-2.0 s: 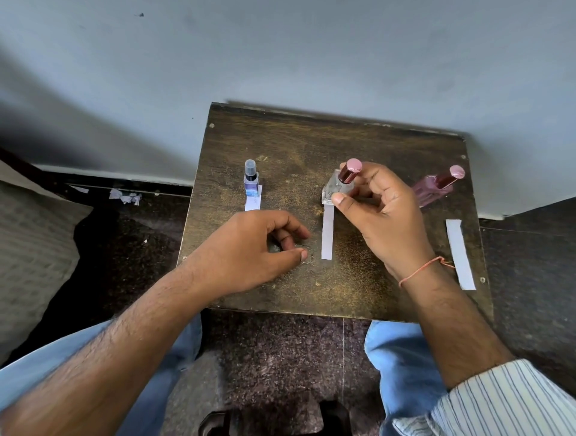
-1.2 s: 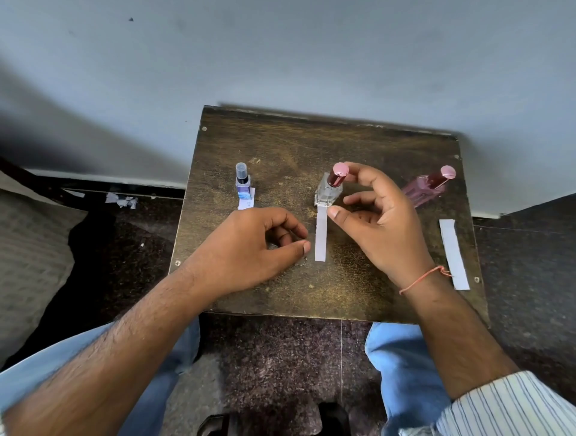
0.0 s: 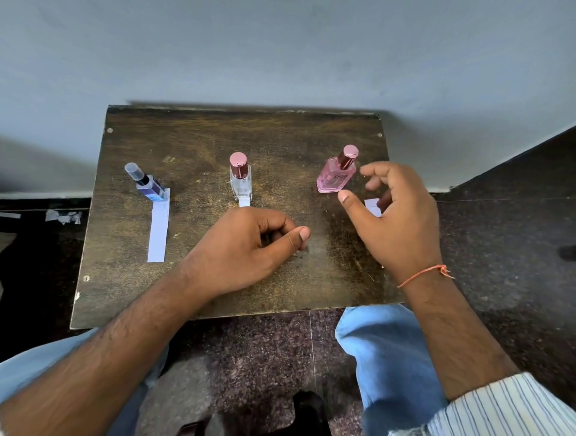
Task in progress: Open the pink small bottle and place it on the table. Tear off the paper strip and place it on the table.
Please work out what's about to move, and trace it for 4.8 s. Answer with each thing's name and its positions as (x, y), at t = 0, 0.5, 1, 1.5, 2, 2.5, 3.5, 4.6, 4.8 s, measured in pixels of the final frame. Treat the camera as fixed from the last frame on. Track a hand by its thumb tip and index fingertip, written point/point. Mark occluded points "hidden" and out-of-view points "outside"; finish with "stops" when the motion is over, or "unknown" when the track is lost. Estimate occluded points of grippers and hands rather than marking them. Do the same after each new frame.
pink glass perfume bottle: (335, 176) (333, 177) (309, 193) (274, 210) (303, 195) (309, 195) stops
shiny pink bottle cap: (348, 156) (348, 158) (321, 172) (280, 201) (281, 221) (266, 274) hidden (266, 274) (266, 274)
stack of white paper strips: (373, 207) (373, 207) (373, 207) (373, 207) (373, 207) (373, 207) (373, 207) (337, 253) (314, 256)
left hand: (304, 232)/(300, 247) (294, 228)/(289, 245) (278, 206)/(282, 183) (284, 214)/(287, 185) (282, 236)/(289, 205) (270, 288)/(285, 261) (302, 253)/(301, 240) (296, 255)/(304, 243) (297, 256)/(299, 260)
right hand: (346, 193)/(365, 173) (339, 189)/(351, 151) (313, 203)/(321, 181) (289, 220)/(291, 200) (308, 207)/(311, 184) (320, 201)/(320, 175) (375, 225)/(394, 184) (334, 243)/(328, 220) (304, 247)/(308, 228)

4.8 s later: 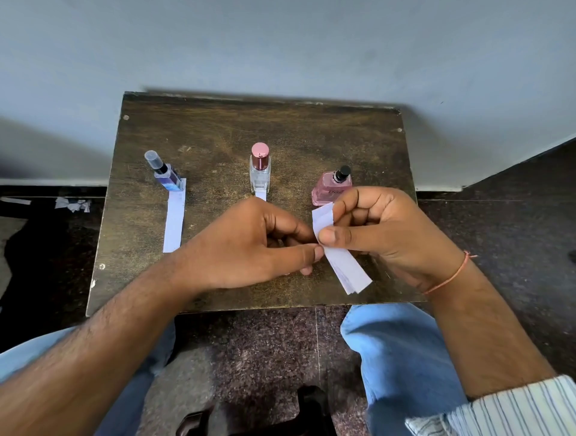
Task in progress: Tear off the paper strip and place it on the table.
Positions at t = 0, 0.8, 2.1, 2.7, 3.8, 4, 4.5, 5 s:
stack of white paper strips: (338, 251) (311, 219) (287, 245) (291, 245) (295, 229) (353, 218) (400, 222) (398, 213)
single white paper strip: hidden hidden (262, 204) (272, 211) (275, 219) (283, 208) (281, 234) (281, 231)
left hand: (317, 251)/(318, 255) (299, 222)/(309, 231) (267, 216)/(277, 188) (272, 213)/(283, 200) (277, 221)/(286, 215) (284, 220)/(291, 212) (293, 228)/(272, 210) (290, 233)/(298, 206)
right hand: (326, 242)/(330, 222) (309, 212)/(320, 190) (285, 235)/(298, 240) (288, 229)/(298, 235) (342, 202)/(333, 205) (387, 194)/(376, 195) (398, 208)/(400, 210) (388, 205)/(405, 195)

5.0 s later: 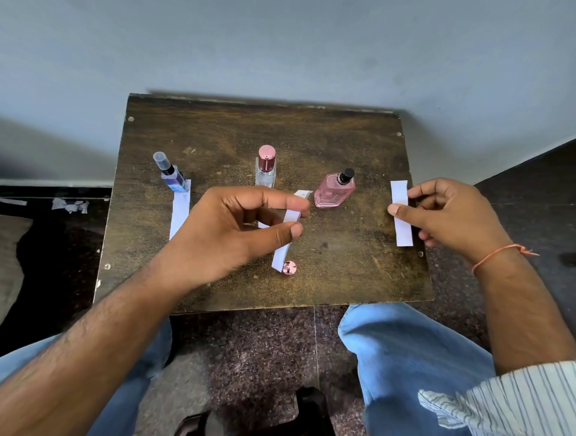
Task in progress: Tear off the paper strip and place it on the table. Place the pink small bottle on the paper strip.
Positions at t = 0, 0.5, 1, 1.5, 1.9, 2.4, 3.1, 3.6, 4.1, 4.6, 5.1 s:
pink glass perfume bottle: (334, 191) (334, 191) (334, 191) (341, 183) (367, 191) (342, 210) (348, 207) (351, 204) (353, 203) (347, 210) (352, 206)
stack of white paper strips: (401, 214) (401, 213) (395, 190) stops
single white paper strip: (288, 231) (274, 205) (276, 204) (281, 215) (283, 224) (284, 226) (286, 228) (285, 227) (286, 227) (286, 224) (291, 229)
left hand: (298, 234)/(305, 207) (287, 215)/(295, 197) (279, 198)/(282, 183) (279, 214)/(304, 192) (284, 224)/(308, 186) (287, 230)/(306, 177) (288, 231)/(307, 177) (288, 231)/(306, 176) (289, 232)/(305, 175) (287, 230)/(304, 172) (294, 238)/(307, 176)
right hand: (389, 207)/(405, 197) (390, 206)/(405, 195) (350, 207)/(359, 170) (344, 186)/(346, 174) (377, 179)/(352, 180) (351, 160)/(312, 204) (322, 188)/(333, 217) (326, 186)/(331, 218) (327, 185)/(329, 218) (307, 209)/(314, 215) (310, 211)/(316, 201)

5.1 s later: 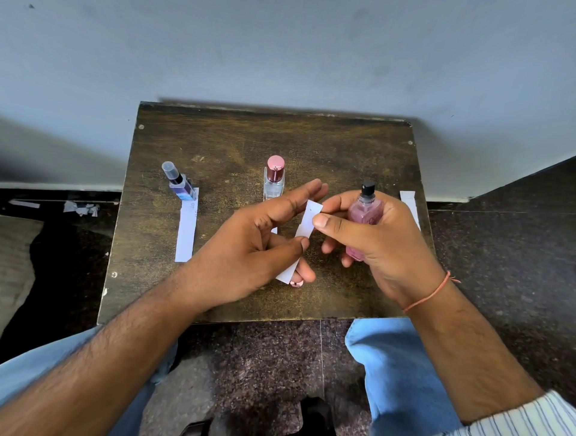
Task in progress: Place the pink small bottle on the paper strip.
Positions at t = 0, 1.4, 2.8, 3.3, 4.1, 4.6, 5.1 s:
pink glass perfume bottle: (364, 220) (378, 189) (386, 188) (385, 192) (371, 220) (372, 224) (358, 220)
shiny pink bottle cap: (296, 283) (296, 283) (296, 283) (317, 258) (337, 208) (345, 215) (343, 208)
single white paper strip: (300, 241) (348, 226) (351, 230) stops
left hand: (302, 250)/(317, 187) (288, 260)/(307, 215) (278, 284)/(306, 241) (316, 272)/(321, 247) (331, 217)/(327, 197) (337, 225)/(336, 205) (336, 242)/(338, 202)
right hand: (319, 223)/(325, 212) (346, 201)/(355, 186) (357, 195)/(366, 174) (367, 205)/(372, 174) (354, 240)/(357, 205) (353, 243)/(359, 208) (344, 238)/(352, 203)

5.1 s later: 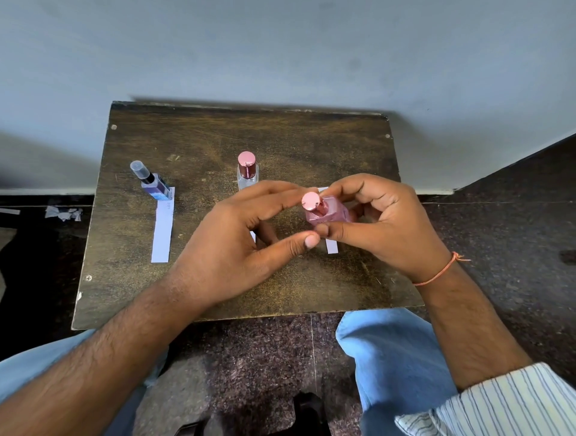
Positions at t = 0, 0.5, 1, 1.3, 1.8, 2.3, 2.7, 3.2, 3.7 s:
pink glass perfume bottle: (330, 213) (342, 179) (329, 177) stops
shiny pink bottle cap: (313, 202) (351, 157) (344, 156) (340, 157) (341, 159) stops
left hand: (309, 236)/(311, 196) (288, 256)/(295, 224) (273, 263)/(285, 222) (270, 263)/(284, 222) (270, 261)/(286, 224) (273, 259)/(288, 226) (288, 261)/(304, 228) (315, 266)/(330, 234) (319, 270)/(335, 239)
right hand: (317, 232)/(324, 197) (338, 190)/(347, 165) (336, 188)/(337, 164) (334, 189)/(334, 164) (335, 190)/(335, 162) (336, 196)/(339, 158) (378, 198)/(373, 160) (395, 237)/(385, 193) (398, 239)/(391, 189)

